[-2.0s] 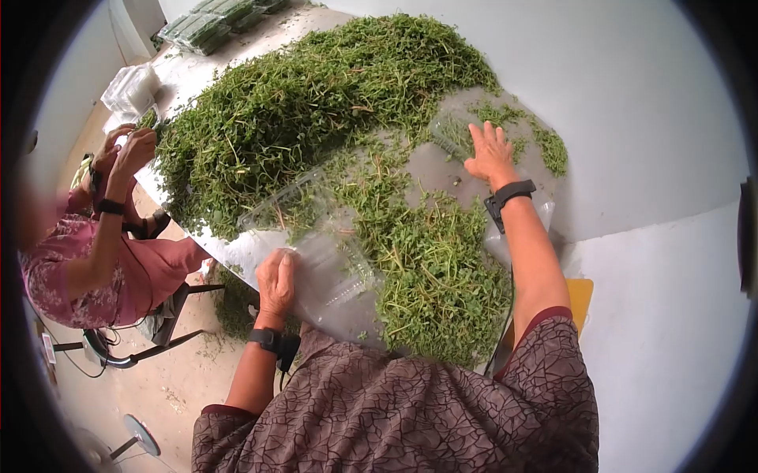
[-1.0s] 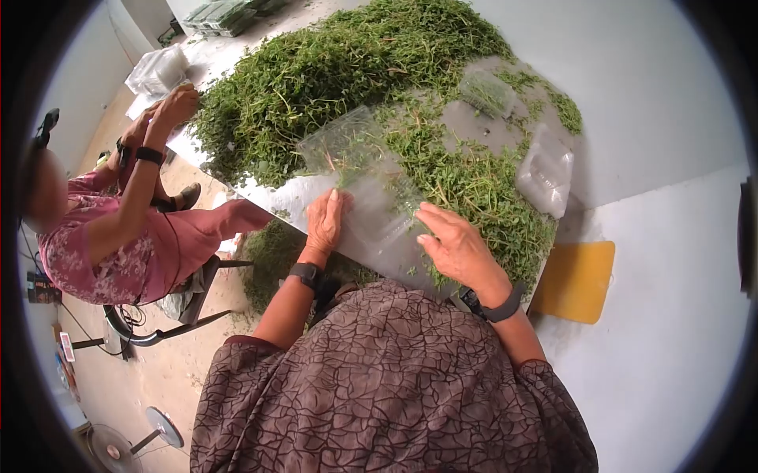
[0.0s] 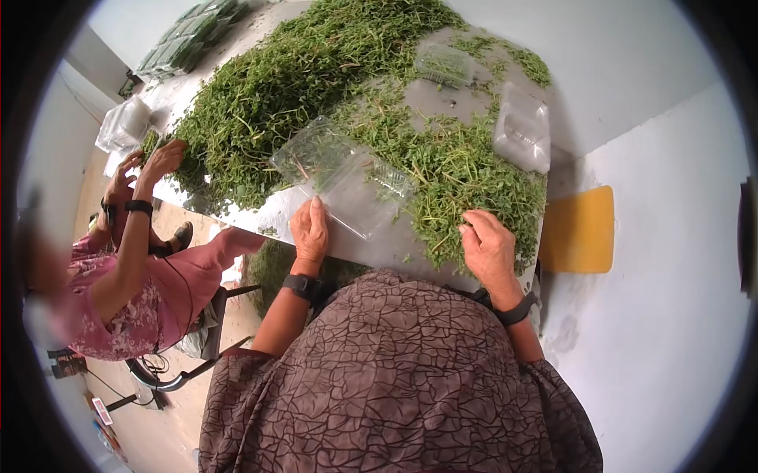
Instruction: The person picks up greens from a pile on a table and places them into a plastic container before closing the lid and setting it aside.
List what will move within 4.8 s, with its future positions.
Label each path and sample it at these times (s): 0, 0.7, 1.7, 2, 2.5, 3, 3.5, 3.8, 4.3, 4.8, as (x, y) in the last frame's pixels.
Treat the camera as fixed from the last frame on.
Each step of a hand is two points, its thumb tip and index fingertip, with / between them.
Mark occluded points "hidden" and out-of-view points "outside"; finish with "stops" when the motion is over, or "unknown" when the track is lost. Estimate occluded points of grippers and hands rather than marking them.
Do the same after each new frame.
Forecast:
leafy green sprig: hidden hidden hidden hidden hidden hidden (503, 182) (519, 168) (384, 181) (373, 178)
left hand: (313, 198)/(321, 218) (375, 260)/(373, 230) (368, 243)/(370, 218) (369, 246)/(371, 215) (377, 246)/(379, 223) (375, 246)/(377, 220) (376, 246)/(371, 214) stops
right hand: (464, 227)/(467, 213) (486, 246)/(490, 238) (479, 255)/(483, 255) (479, 255)/(483, 255) (499, 223)/(506, 209) (491, 188)/(494, 182) (504, 180)/(504, 174) (519, 173)/(515, 169) (424, 190)/(420, 191) (460, 229)/(461, 226)

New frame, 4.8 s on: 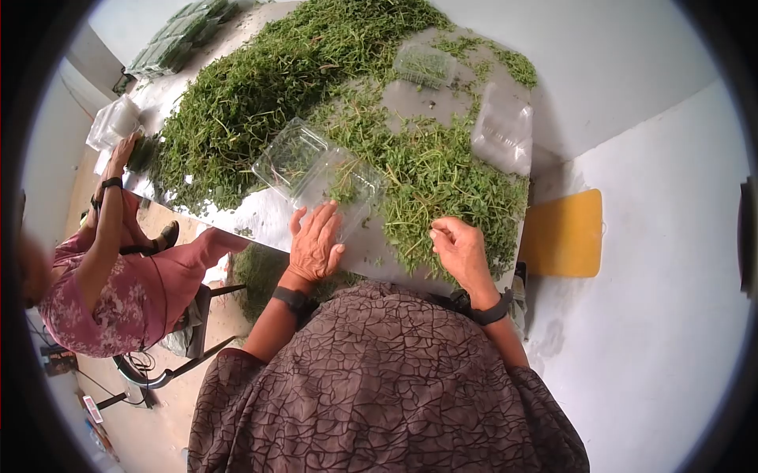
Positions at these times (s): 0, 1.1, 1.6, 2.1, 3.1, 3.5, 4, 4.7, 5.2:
leafy green sprig: hidden (419, 205) (448, 193) hidden hidden hidden hidden hidden hidden
left hand: (344, 244)/(338, 216) (342, 238)/(338, 215) (348, 246)/(352, 221) (356, 247)/(357, 231) (337, 204)/(335, 203) (337, 203)/(338, 204) (257, 245)/(249, 247) (365, 218)/(362, 204) (419, 238)/(438, 217)
right hand: (431, 232)/(433, 228) (423, 214)/(428, 213) (464, 189)/(459, 191) (442, 196)/(446, 173) (355, 224)/(360, 206) (358, 223)/(364, 210) (358, 223)/(365, 214) (436, 211)/(438, 203) (466, 212)/(470, 199)

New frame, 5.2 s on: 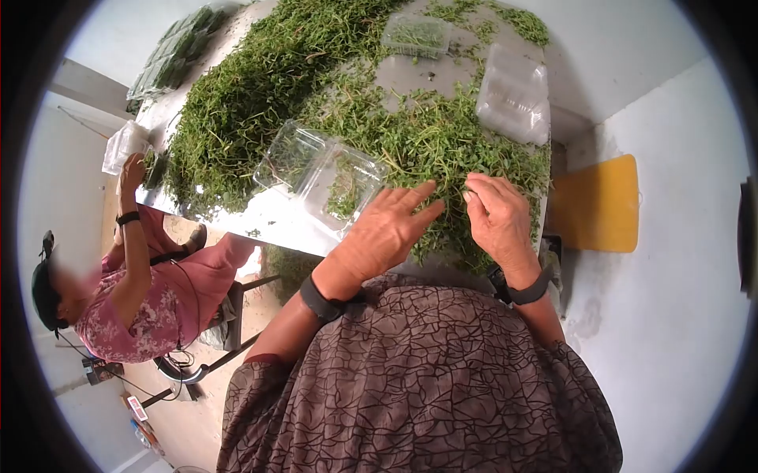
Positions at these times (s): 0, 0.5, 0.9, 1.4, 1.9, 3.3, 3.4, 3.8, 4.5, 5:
leafy green sprig: hidden (430, 178) (348, 164) (336, 191) hidden hidden hidden hidden hidden hidden
leafy green sprig: hidden hidden hidden hidden hidden (386, 184) (368, 204) (356, 237) (369, 214) (333, 190)
left hand: (419, 228)/(438, 203) (424, 194)/(431, 182) (347, 165)/(353, 156) (319, 192)/(309, 175) (350, 207)/(343, 183) (337, 217)/(332, 169) (358, 238)/(361, 190) (354, 266)/(343, 258) (282, 257)/(277, 259) (310, 226)/(308, 206)
right hand: (470, 195)/(472, 181) (479, 202)/(479, 192) (473, 170)/(472, 152) (453, 199)/(455, 192) (455, 216)/(456, 203) (388, 192)/(391, 206) (362, 222)/(370, 229) (359, 258)/(376, 258) (372, 226)/(389, 238) (377, 194)/(377, 195)

